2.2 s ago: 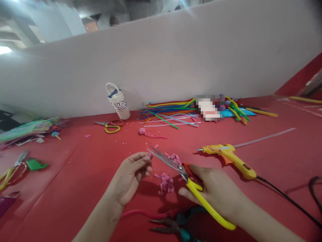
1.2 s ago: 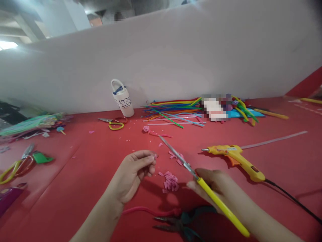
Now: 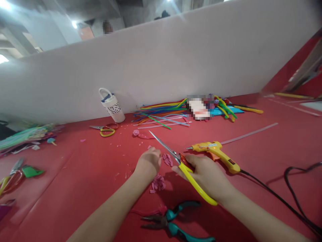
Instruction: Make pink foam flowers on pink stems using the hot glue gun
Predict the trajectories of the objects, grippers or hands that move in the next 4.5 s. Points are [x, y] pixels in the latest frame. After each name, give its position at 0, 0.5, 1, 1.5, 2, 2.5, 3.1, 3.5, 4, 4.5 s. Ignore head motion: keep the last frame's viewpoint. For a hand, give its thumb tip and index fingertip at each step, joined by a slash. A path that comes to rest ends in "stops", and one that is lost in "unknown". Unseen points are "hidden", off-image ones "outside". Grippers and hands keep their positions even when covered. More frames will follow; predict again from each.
large scissors with yellow and red handles: [181, 164] [179, 170] [176, 184] [178, 184] [179, 186] [177, 187] [183, 164] [185, 160] [179, 170] [176, 186]
small pink foam petal: hidden [145, 163] [137, 159] [139, 158] [139, 159] [138, 160] [156, 171] hidden hidden hidden
small pink foam petal: hidden hidden hidden hidden hidden hidden hidden hidden [148, 162] [137, 160]
right hand: [175, 167]/[191, 172] [173, 172]/[189, 178] [170, 189]/[183, 186] [166, 190]/[184, 195] [167, 195]/[183, 200] [166, 192]/[183, 196] [171, 170]/[192, 173] [174, 165]/[195, 171] [172, 175]/[188, 179] [169, 191]/[182, 187]

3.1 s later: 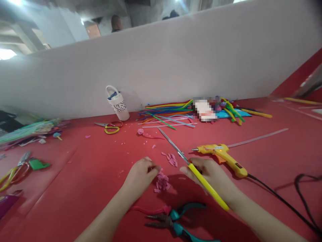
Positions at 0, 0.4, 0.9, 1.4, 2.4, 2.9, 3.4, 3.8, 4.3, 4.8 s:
large scissors with yellow and red handles: [190, 165] [192, 161] [185, 171] [182, 186] [184, 185] [184, 188] [182, 185] [193, 160] [194, 159] [182, 179]
small pink foam petal: hidden hidden [154, 161] [144, 158] [144, 157] [145, 159] [144, 158] [152, 164] hidden hidden
left hand: [157, 167]/[159, 174] [167, 154]/[168, 154] [152, 160]/[153, 161] [144, 160]/[142, 159] [141, 157]/[146, 161] [145, 161]/[145, 165] [144, 159]/[144, 165] [153, 163]/[155, 166] [168, 158]/[170, 160] [150, 159]/[148, 160]
right hand: [178, 170]/[198, 175] [181, 166]/[202, 172] [178, 175]/[194, 180] [174, 191]/[187, 188] [172, 189]/[188, 193] [174, 197]/[188, 200] [172, 190]/[189, 194] [180, 163]/[197, 174] [182, 163]/[202, 172] [174, 185]/[188, 183]

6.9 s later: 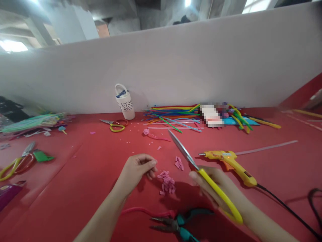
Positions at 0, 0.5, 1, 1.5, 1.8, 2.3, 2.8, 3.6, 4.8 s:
large scissors with yellow and red handles: [199, 170] [206, 162] [201, 165] [187, 186] [188, 188] [191, 187] [190, 190] [204, 162] [188, 186]
small pink foam petal: hidden hidden [168, 155] [155, 157] [155, 158] [154, 157] [156, 161] hidden hidden
left hand: [156, 162]/[156, 167] [171, 161]/[177, 161] [170, 157]/[170, 158] [157, 159]/[157, 159] [156, 160]/[157, 162] [155, 157]/[158, 164] [157, 161]/[156, 166] [169, 166]/[172, 168] [157, 162]/[157, 163]
right hand: [185, 176]/[200, 187] [193, 164]/[212, 178] [189, 169]/[210, 179] [181, 190]/[194, 190] [181, 191]/[195, 194] [182, 190]/[197, 195] [180, 193]/[194, 200] [192, 165]/[211, 175] [182, 190]/[195, 192]

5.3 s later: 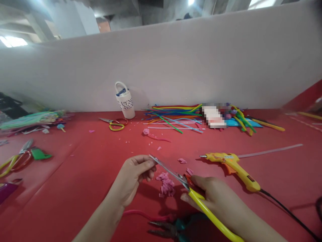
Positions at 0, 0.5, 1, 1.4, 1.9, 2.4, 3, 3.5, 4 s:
large scissors with yellow and red handles: [190, 190] [192, 191] [192, 192] [198, 176] [207, 164] [203, 167] [192, 185] [187, 191] [190, 192]
small pink foam petal: hidden hidden hidden hidden hidden [173, 164] [154, 161] stops
left hand: [155, 162]/[156, 166] [157, 163]/[157, 166] [156, 164]/[156, 167] [156, 163]/[157, 167] [179, 175]/[182, 177] [176, 167]/[177, 166] [153, 161]/[152, 159] stops
right hand: [182, 194]/[198, 199] [182, 196]/[198, 201] [182, 197]/[196, 204] [184, 182]/[201, 191] [194, 167]/[212, 180] [191, 171]/[211, 181] [184, 189]/[200, 191] [180, 193]/[193, 196] [179, 194]/[195, 200]

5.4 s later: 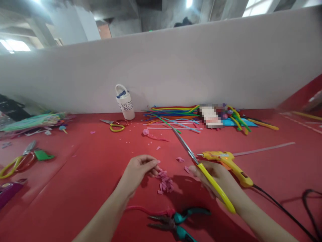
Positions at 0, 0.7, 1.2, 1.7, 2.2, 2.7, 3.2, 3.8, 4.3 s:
large scissors with yellow and red handles: [199, 165] [204, 159] [201, 163] [199, 163] [195, 166] [193, 168] [192, 176] [187, 189] [186, 190]
small pink foam petal: hidden hidden [173, 157] [170, 156] [167, 158] [181, 170] [184, 179] [154, 156] [154, 158]
right hand: [186, 168]/[202, 179] [192, 162]/[209, 174] [189, 165]/[208, 176] [189, 166]/[206, 177] [186, 170]/[199, 178] [187, 173]/[199, 179] [189, 181]/[198, 185] [179, 193]/[192, 191] [180, 193]/[193, 196]

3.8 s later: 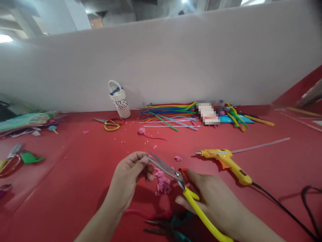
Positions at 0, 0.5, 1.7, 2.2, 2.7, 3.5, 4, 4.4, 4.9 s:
large scissors with yellow and red handles: [185, 190] [184, 191] [198, 166] [197, 165] [191, 170] [184, 188] [185, 188] [185, 190] [186, 193]
small pink foam petal: [150, 157] [149, 159] [155, 166] hidden hidden hidden hidden hidden hidden
small pink foam petal: hidden hidden hidden hidden [154, 161] [148, 158] [147, 157] [148, 158] [147, 159]
left hand: [150, 159]/[150, 162] [150, 160]/[150, 165] [154, 165]/[155, 170] [174, 171]/[176, 173] [154, 162]/[153, 163] [147, 163]/[146, 161] [144, 161]/[144, 159] [148, 160]/[149, 165] [148, 162]/[148, 167]
right hand: [177, 194]/[191, 192] [178, 194]/[191, 197] [185, 168]/[199, 183] [184, 169]/[203, 179] [181, 178]/[198, 183] [177, 193]/[191, 197] [175, 194]/[193, 201] [175, 196]/[191, 202] [175, 197]/[189, 205]

